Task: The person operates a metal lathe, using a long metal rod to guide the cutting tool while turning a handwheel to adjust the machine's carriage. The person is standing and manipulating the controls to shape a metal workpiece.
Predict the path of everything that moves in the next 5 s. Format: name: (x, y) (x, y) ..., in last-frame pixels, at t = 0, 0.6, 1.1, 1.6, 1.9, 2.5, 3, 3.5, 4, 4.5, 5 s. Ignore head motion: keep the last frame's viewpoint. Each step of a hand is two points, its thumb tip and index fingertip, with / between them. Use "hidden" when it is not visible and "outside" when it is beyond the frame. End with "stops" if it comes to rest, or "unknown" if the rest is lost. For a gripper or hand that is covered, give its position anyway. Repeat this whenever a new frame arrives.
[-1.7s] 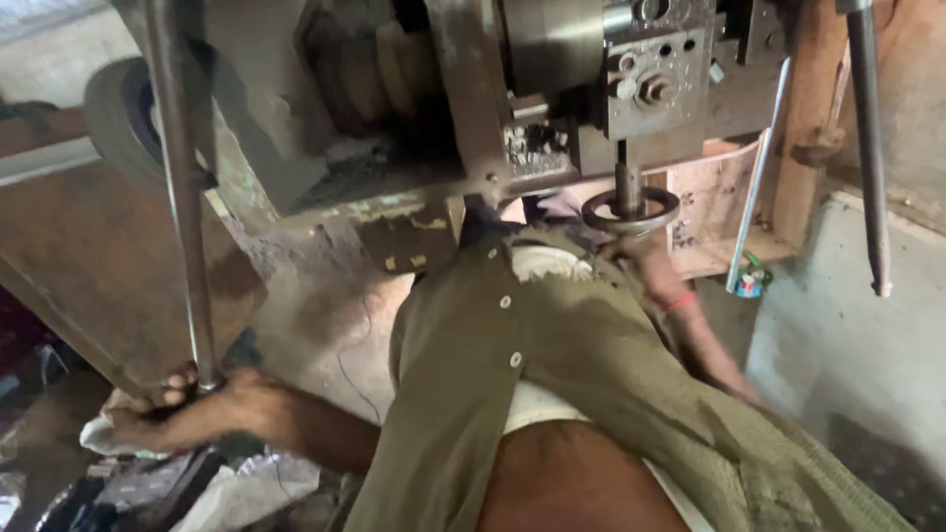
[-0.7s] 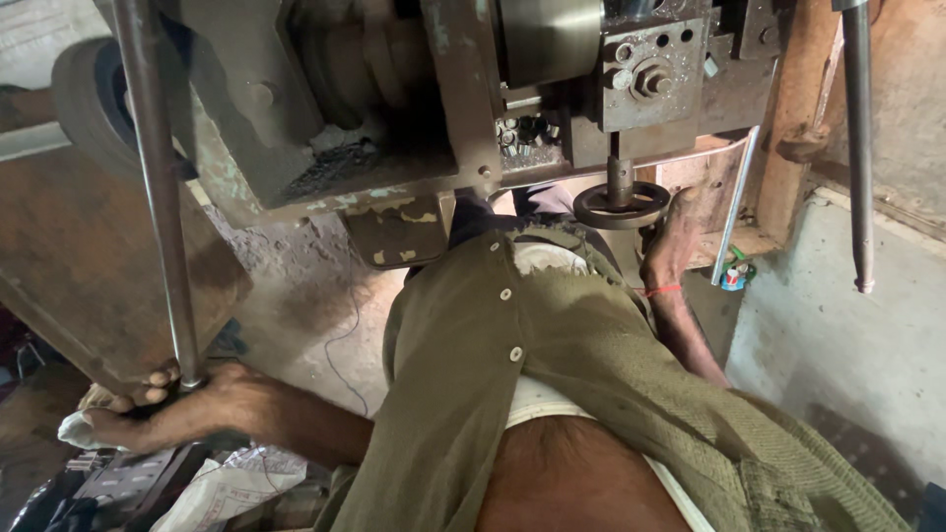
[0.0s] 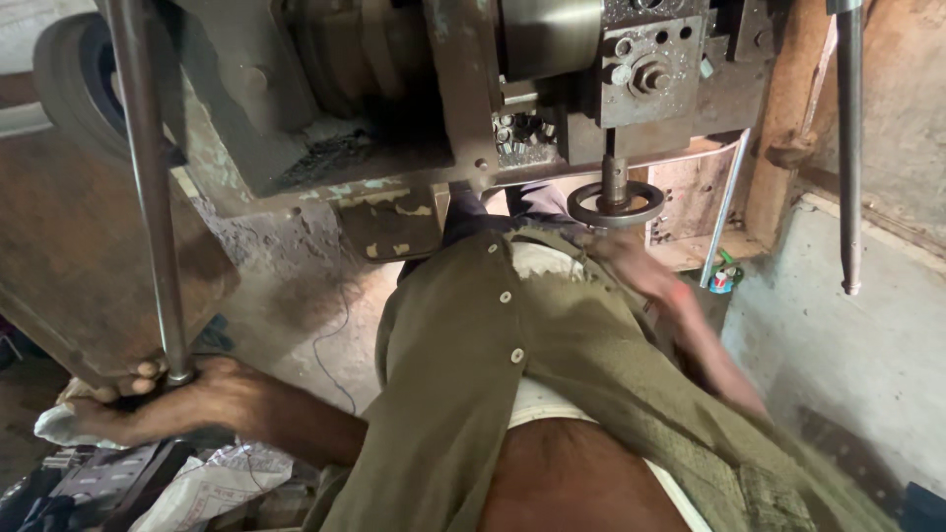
long steel lever: (152, 189) (158, 192) (158, 192) (156, 194) (170, 191) stops
left hand: (71, 415)/(106, 395) (72, 421)/(117, 403) (78, 420)/(107, 399) (75, 417)/(116, 400) (85, 410)/(117, 393) (110, 422)/(108, 396) (76, 421)/(110, 400) (76, 414)/(115, 398) (81, 420)/(115, 397) (79, 405)/(114, 393) (81, 418)/(103, 392)
right hand: (603, 255)/(595, 244) (631, 224)/(614, 219) (666, 201)/(633, 194) (696, 189)/(655, 218) (584, 221)/(592, 227) (602, 208)/(577, 201) (631, 215)/(622, 203) (687, 196)/(660, 184) (675, 195)/(649, 229) (641, 242)/(620, 231) (602, 221)/(589, 214)

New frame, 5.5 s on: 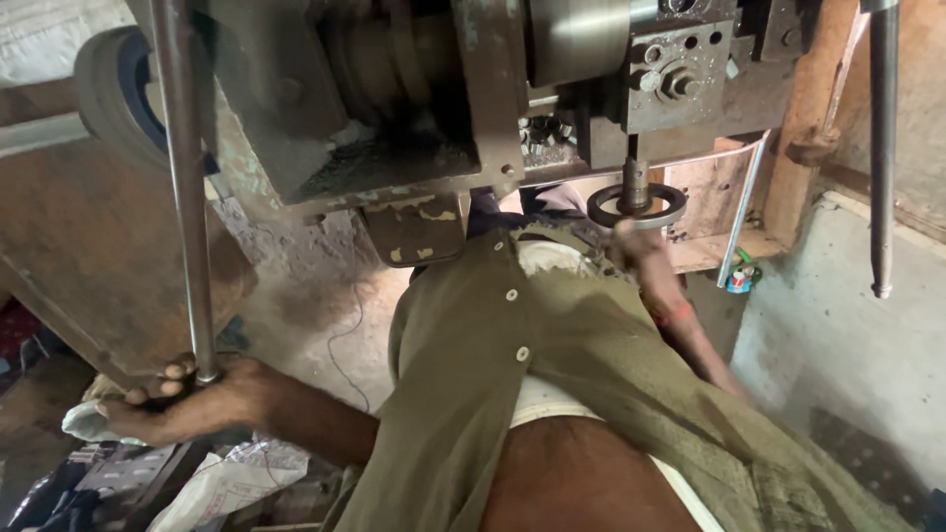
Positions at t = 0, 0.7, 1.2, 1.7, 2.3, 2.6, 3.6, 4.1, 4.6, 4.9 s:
left hand: (103, 411)/(132, 397) (99, 414)/(140, 400) (104, 403)/(139, 395) (133, 419)/(101, 400) (103, 411)/(139, 397) (97, 410)/(144, 400) (132, 402)/(127, 372) (131, 386)/(115, 372) (102, 414)/(132, 398) (216, 380)/(130, 401)
right hand: (621, 225)/(618, 246) (718, 189)/(674, 224) (653, 209)/(640, 200) (625, 212)/(598, 207) (635, 217)/(625, 227) (703, 196)/(664, 189) (654, 245)/(642, 232) (604, 222)/(599, 213) (634, 223)/(614, 227) (699, 200)/(663, 188)

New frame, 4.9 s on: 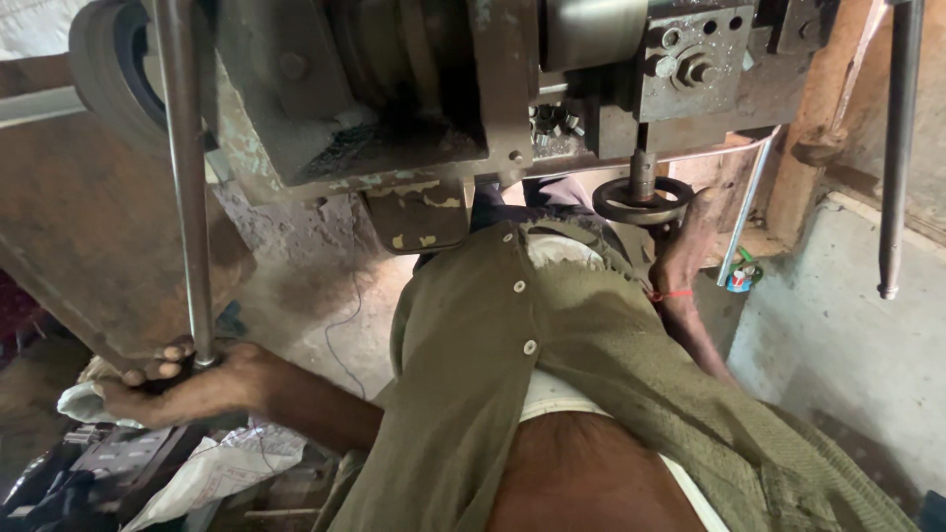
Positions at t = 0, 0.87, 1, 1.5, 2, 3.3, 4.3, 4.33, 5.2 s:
long steel lever: (189, 180) (182, 183) (180, 185) (185, 179) (186, 176) (175, 162) (178, 158) (179, 159) (182, 165)
left hand: (216, 366)/(128, 386) (128, 396)/(126, 377) (125, 406)/(135, 382) (98, 404)/(124, 377) (96, 399)/(133, 385) (119, 386)/(117, 362) (109, 393)/(119, 369) (105, 392)/(121, 372) (102, 389)/(136, 379)
right hand: (707, 194)/(670, 182) (632, 200)/(627, 197) (655, 229)/(642, 227) (608, 212)/(599, 197) (617, 220)/(615, 229) (673, 220)/(658, 220) (610, 219)/(607, 212) (628, 214)/(618, 217) (701, 192)/(659, 202)

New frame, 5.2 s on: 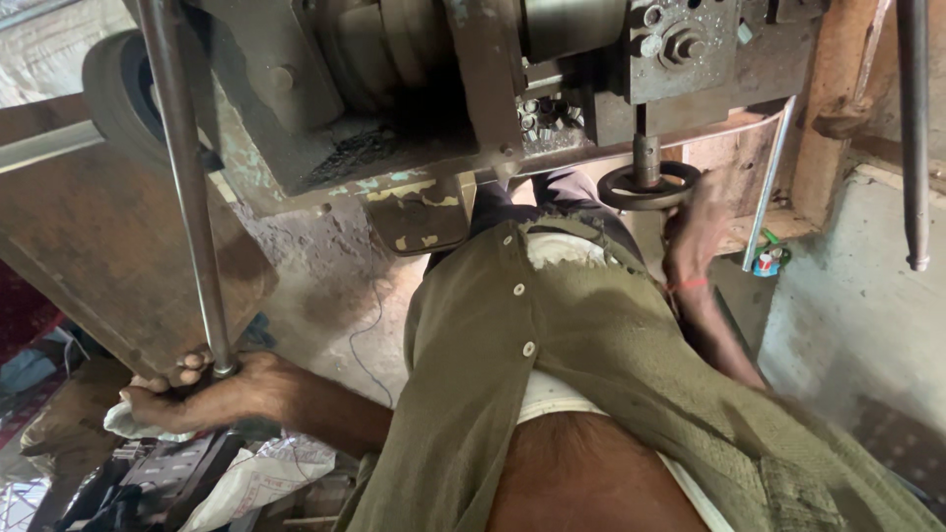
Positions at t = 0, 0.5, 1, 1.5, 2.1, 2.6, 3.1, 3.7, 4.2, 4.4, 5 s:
left hand: (124, 397)/(155, 388) (119, 406)/(140, 384) (164, 381)/(133, 367) (117, 404)/(147, 388) (129, 401)/(148, 384) (147, 421)/(158, 389) (148, 400)/(170, 382) (124, 404)/(151, 388) (135, 402)/(135, 376) (139, 406)/(147, 383) (118, 401)/(144, 391)
right hand: (707, 183)/(665, 195) (656, 231)/(634, 228) (606, 211)/(607, 190) (644, 204)/(634, 202) (724, 181)/(678, 198) (639, 200)/(630, 194) (647, 208)/(634, 203) (616, 218)/(624, 223) (728, 183)/(681, 179) (735, 176)/(691, 203) (672, 215)/(655, 216)

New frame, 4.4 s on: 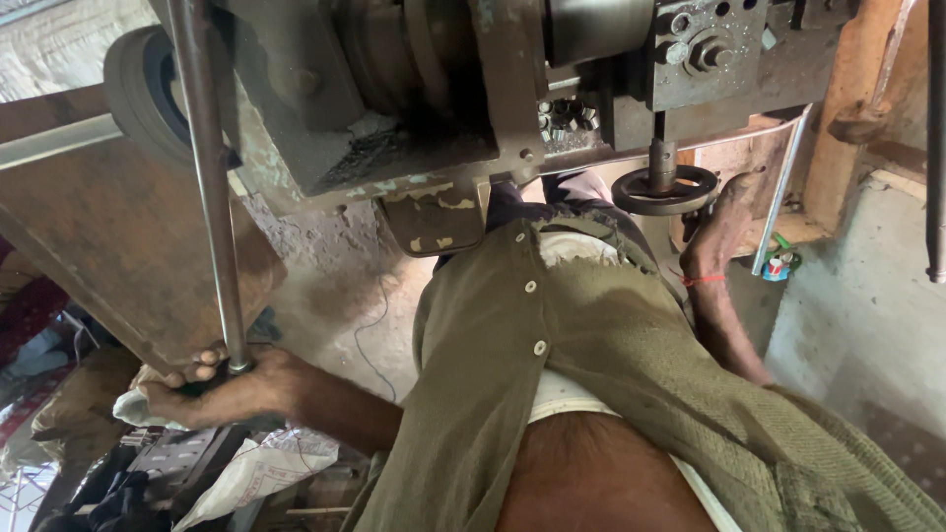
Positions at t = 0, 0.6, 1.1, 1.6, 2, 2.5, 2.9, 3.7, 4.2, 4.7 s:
long steel lever: (213, 182) (206, 191) (210, 184) (208, 180) (212, 179) (213, 193) (230, 208) (221, 200) (212, 190) (207, 188)
left hand: (156, 397)/(163, 374) (136, 392)/(160, 382) (253, 364)/(158, 387) (148, 399)/(148, 370) (154, 393)/(164, 370) (148, 398)/(169, 386) (151, 389)/(168, 366) (151, 405)/(139, 371) (146, 396)/(153, 373) (140, 395)/(169, 381)
right hand: (754, 176)/(708, 202) (687, 215)/(669, 216) (615, 201)/(611, 175) (640, 215)/(638, 222) (741, 180)/(695, 177) (721, 184)/(687, 215) (703, 204)/(694, 193) (691, 206)/(677, 190) (716, 188)/(682, 179) (752, 177)/(711, 212)

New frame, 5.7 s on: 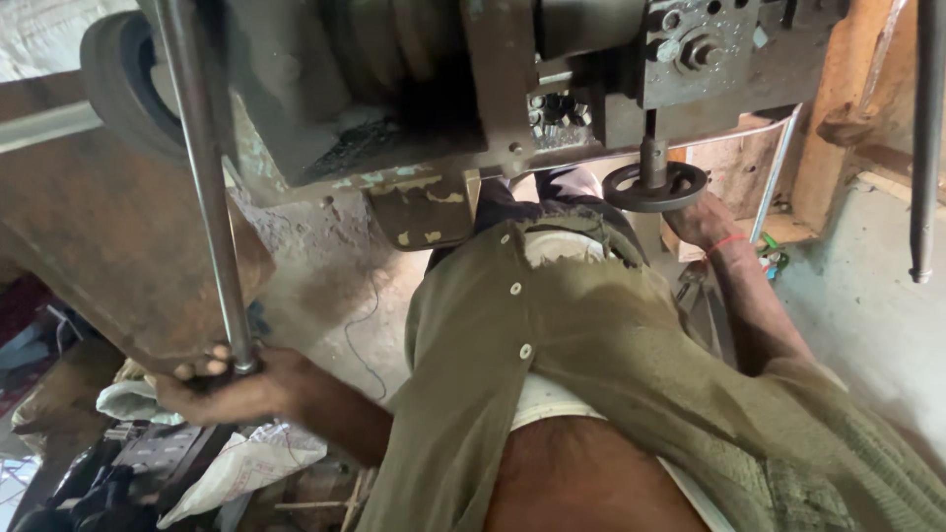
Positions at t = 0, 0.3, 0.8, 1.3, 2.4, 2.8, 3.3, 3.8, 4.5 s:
long steel lever: (208, 182) (204, 180) (208, 180) (204, 181) (201, 174) (203, 177) (208, 176) (211, 176) (199, 162)
left hand: (157, 391)/(179, 374) (131, 386)/(164, 378) (152, 392)/(152, 371) (140, 387)/(165, 378) (136, 388)/(157, 372) (132, 389)/(163, 378) (143, 382)/(166, 374) (141, 384)/(164, 372) (143, 388)/(143, 345)
right hand: (656, 200)/(644, 193) (654, 225)/(638, 217) (718, 184)/(683, 190) (745, 172)/(695, 202) (618, 210)/(608, 193) (611, 212)/(618, 197) (748, 169)/(693, 185) (608, 204)/(610, 187) (677, 194)/(681, 179)

